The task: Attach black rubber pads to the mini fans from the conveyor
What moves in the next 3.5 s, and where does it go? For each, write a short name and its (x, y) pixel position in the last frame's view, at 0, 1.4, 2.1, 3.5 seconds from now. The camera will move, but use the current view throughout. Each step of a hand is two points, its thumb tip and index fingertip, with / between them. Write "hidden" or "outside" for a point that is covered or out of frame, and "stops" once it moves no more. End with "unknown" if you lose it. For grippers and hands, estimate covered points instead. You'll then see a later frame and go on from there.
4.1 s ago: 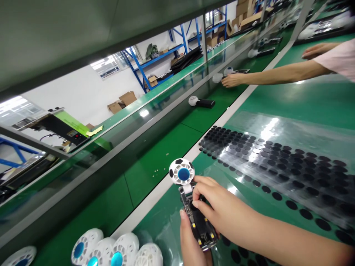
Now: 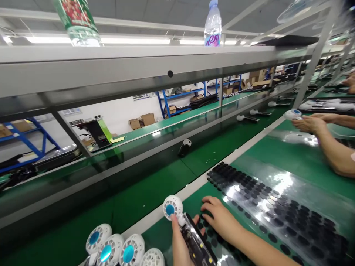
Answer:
mini fan with white head and black handle: (187, 231) (198, 234) (198, 234) (191, 234)
left hand: (172, 207)/(180, 205) (190, 214)/(191, 211) (190, 215)/(191, 213) (178, 222)/(186, 222)
right hand: (203, 212)/(200, 211) (203, 233)/(203, 239) (204, 236)/(202, 241) (198, 240)/(190, 215)

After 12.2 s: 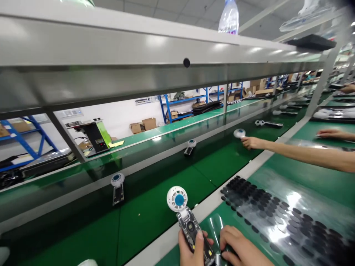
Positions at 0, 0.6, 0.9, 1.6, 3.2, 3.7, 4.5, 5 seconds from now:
mini fan with white head and black handle: (180, 211) (196, 219) (197, 218) (196, 219) (199, 216) (204, 165) (201, 169) (201, 169)
mini fan with white head and black handle: (118, 189) (118, 189) (118, 189) (118, 189) (118, 189) (118, 189) (172, 238) (182, 242)

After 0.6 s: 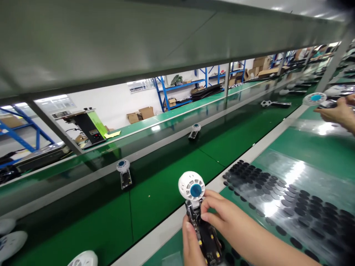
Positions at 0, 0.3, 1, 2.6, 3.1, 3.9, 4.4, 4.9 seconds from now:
mini fan with white head and black handle: (198, 214) (199, 212) (197, 212) (201, 208) (204, 150) (203, 154) stops
mini fan with white head and black handle: (125, 174) (125, 174) (125, 174) (125, 174) (125, 174) (166, 237) (179, 240) (178, 233)
right hand: (203, 213)/(208, 222) (204, 215)/(208, 222) (204, 216)/(205, 222) (201, 200)/(198, 185) (196, 151)/(196, 145) (212, 262)/(198, 232) (230, 248)/(222, 248) (202, 232)/(204, 241)

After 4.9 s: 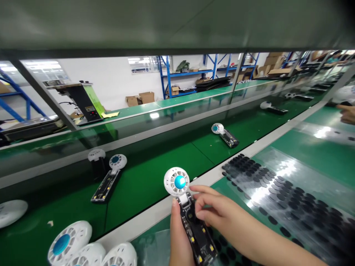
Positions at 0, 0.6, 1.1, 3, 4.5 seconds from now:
mini fan with white head and black handle: (189, 213) (193, 207) (192, 206) hidden (218, 131)
mini fan with white head and black handle: (109, 178) (109, 178) (109, 178) (109, 178) (270, 184)
left hand: (177, 196)/(191, 196) (183, 202)/(188, 197) (182, 201)/(185, 195) unknown
right hand: (200, 214)/(203, 222) (198, 214)/(201, 222) (200, 214)/(198, 220) (210, 221)/(202, 222) (234, 194)/(238, 201)

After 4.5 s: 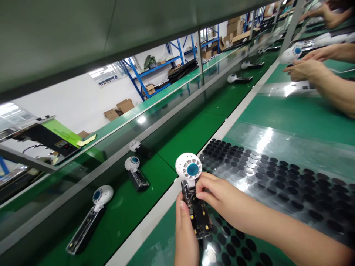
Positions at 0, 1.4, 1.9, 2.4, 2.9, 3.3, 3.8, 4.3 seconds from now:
mini fan with white head and black handle: (194, 194) (187, 204) (134, 218) (100, 248) (96, 217) (83, 229) stops
mini fan with white head and black handle: (140, 149) (140, 149) (140, 149) (161, 132) (163, 192) outside (149, 242) (152, 234)
left hand: (181, 199)/(186, 190) (187, 197)/(183, 190) (144, 213)/(145, 208) (101, 263)/(108, 222) (98, 194)/(101, 192) (145, 198)/(173, 195) (149, 203)/(166, 201) (154, 199)/(161, 191)
right hand: (200, 192)/(202, 200) (190, 193)/(189, 186) (168, 145)/(169, 140) (169, 135)/(171, 133) (193, 183)/(187, 191) (196, 234)/(185, 245) (197, 230)/(191, 235) (183, 209)/(187, 216)

